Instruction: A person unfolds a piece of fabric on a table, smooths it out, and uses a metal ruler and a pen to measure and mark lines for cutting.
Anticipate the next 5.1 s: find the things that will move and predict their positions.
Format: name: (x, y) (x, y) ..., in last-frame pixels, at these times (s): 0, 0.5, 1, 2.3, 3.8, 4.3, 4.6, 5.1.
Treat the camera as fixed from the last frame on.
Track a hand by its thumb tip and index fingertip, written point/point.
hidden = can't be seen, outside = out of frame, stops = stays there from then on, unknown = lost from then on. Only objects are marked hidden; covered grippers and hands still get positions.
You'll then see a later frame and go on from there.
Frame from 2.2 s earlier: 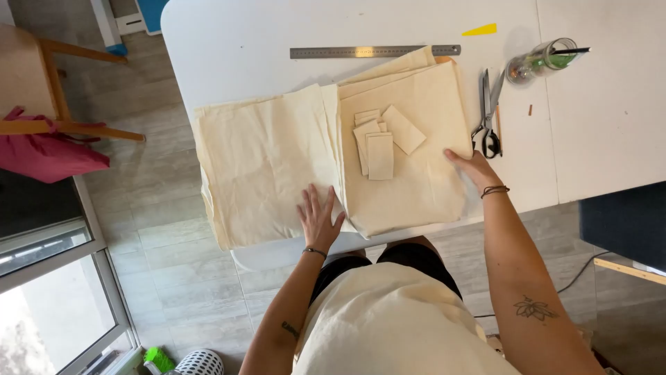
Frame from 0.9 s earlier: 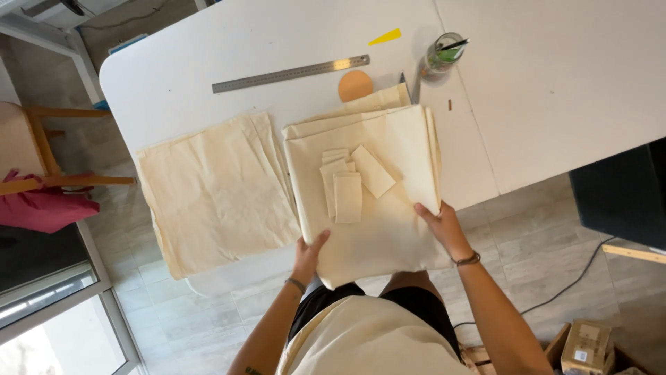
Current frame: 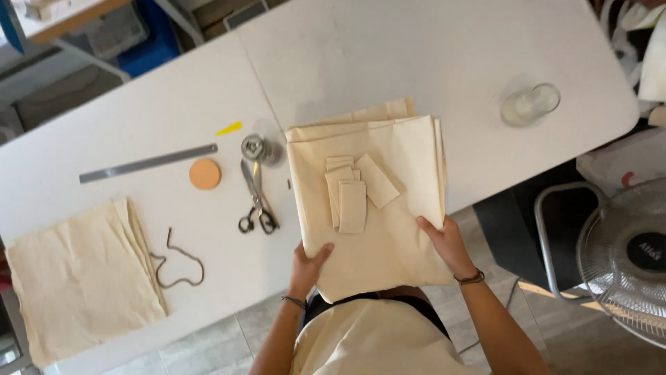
stack of folded cream fabric: (368, 203) (407, 96) (438, 39) (447, 46) (447, 46) (447, 46) (447, 46) hidden
small cream fabric strip: (353, 206) (353, 206) (353, 206) (457, 64) (228, 283) (180, 271) (175, 269) (98, 298)
large cream fabric sheet: (83, 279) (83, 279) (83, 279) (83, 279) (83, 279) (83, 279) (83, 279) (115, 261)
left hand: (338, 243)/(326, 248) (397, 118)/(380, 124) (427, 61)/(396, 65) (487, 41)/(477, 46) (183, 319)/(182, 319) (109, 291)/(123, 295) (139, 312)/(146, 304) (43, 335)/(53, 334)
right hand: (413, 216)/(418, 216) (464, 88)/(466, 86) (500, 9)/outside (475, 16)/outside (179, 305)/(168, 294) (96, 261)/(102, 262) (92, 240)/(96, 237) (125, 274)/(131, 254)

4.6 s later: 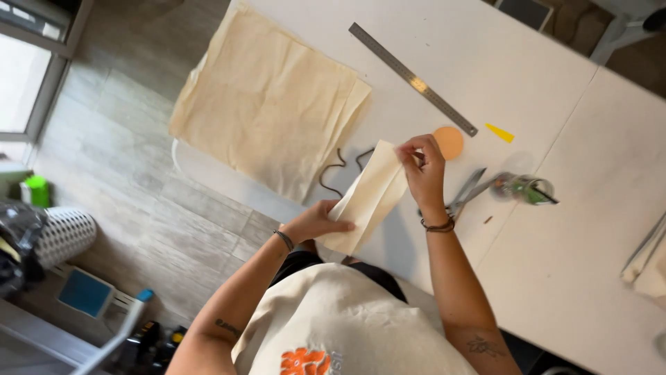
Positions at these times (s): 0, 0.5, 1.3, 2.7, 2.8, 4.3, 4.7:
small cream fabric strip: (366, 198) (212, 96) (226, 107) (238, 146) (231, 145) (177, 75) (298, 146)
large cream fabric sheet: (271, 102) (290, 114) (295, 122) (293, 131) (292, 133) (385, 183) (372, 186)
left hand: (354, 230)/(350, 220) (205, 122)/(206, 126) (227, 128)/(225, 130) (234, 151)/(240, 169) (225, 148)/(234, 164) (186, 95)/(176, 76) (293, 159)/(298, 171)
right hand: (397, 147)/(402, 148) (314, 150)/(334, 139) (329, 136)/(334, 138) (314, 109)/(329, 72) (315, 109)/(326, 82) unknown

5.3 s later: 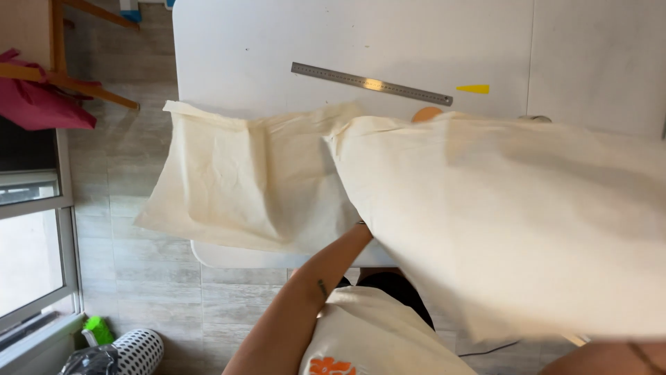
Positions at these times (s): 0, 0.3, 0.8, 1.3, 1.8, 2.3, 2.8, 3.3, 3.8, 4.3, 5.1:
small cream fabric strip: hidden hidden hidden hidden hidden (198, 234) (213, 275) (219, 238) (279, 167) (272, 187) (277, 196)
large cream fabric sheet: (385, 193) (344, 190) (329, 173) (327, 177) (321, 173) (302, 177) (299, 190) (254, 182) (298, 155) (283, 157) (318, 177)
left hand: (334, 175)/(331, 173) (346, 170)/(339, 164) (309, 183)/(299, 175) (271, 174)/(264, 168) (222, 206)/(225, 203) (180, 237)/(197, 220) (194, 278)/(214, 261) (200, 269)/(215, 249) (264, 182)/(262, 176) (258, 206)/(253, 197) (228, 190)/(216, 189)

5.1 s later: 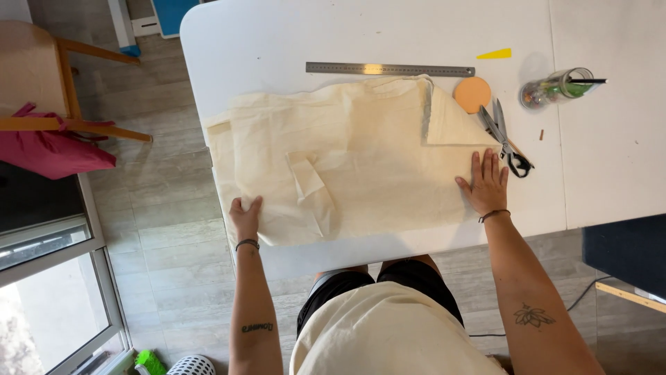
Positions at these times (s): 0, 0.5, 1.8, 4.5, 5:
large cream fabric sheet: (356, 165) (356, 163) (308, 164) stops
left hand: (264, 195)/(251, 196) (259, 207)/(250, 213) outside outside outside
right hand: (456, 177)/(475, 151) (468, 146)/(488, 122) (95, 305)/(99, 287) unknown

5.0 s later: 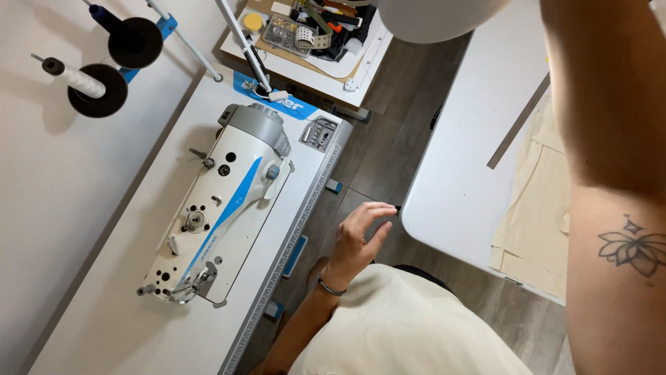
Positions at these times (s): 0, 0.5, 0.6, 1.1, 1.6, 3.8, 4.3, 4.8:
wooden chair with red cushion: outside outside outside outside outside outside outside (658, 221)
left hand: (390, 222)/(397, 211) (399, 205)/(409, 198) (398, 204)/(408, 198) (385, 212)/(394, 208) (422, 254)/(436, 263) (663, 264)/outside outside outside

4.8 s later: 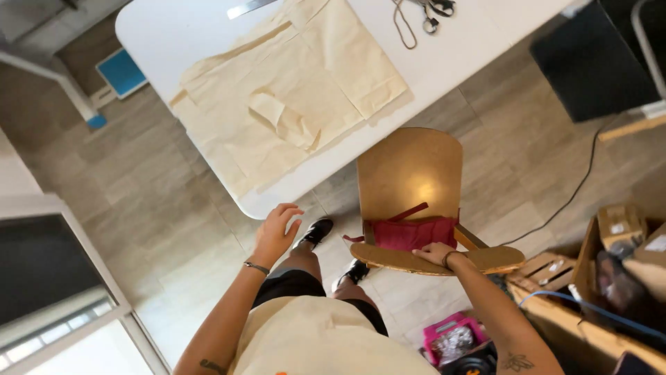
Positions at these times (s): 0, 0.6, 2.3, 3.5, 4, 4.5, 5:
small cream fabric strip: (282, 118) (282, 118) (282, 118) (305, 113) (373, 59) outside outside
large cream fabric sheet: (289, 99) (289, 99) (289, 99) (319, 86) (316, 108) (247, 24) (254, 35)
wooden chair with red cushion: (414, 208) (398, 204) hidden hidden hidden hidden hidden
left hand: (299, 221)/(302, 215) (289, 202)/(289, 195) unknown
right hand: (409, 252)/(418, 260) (431, 249)/(449, 255) (406, 93)/(414, 96) (311, 122)/(318, 112) (376, 77)/(381, 61) (272, 9)/(271, 19) outside

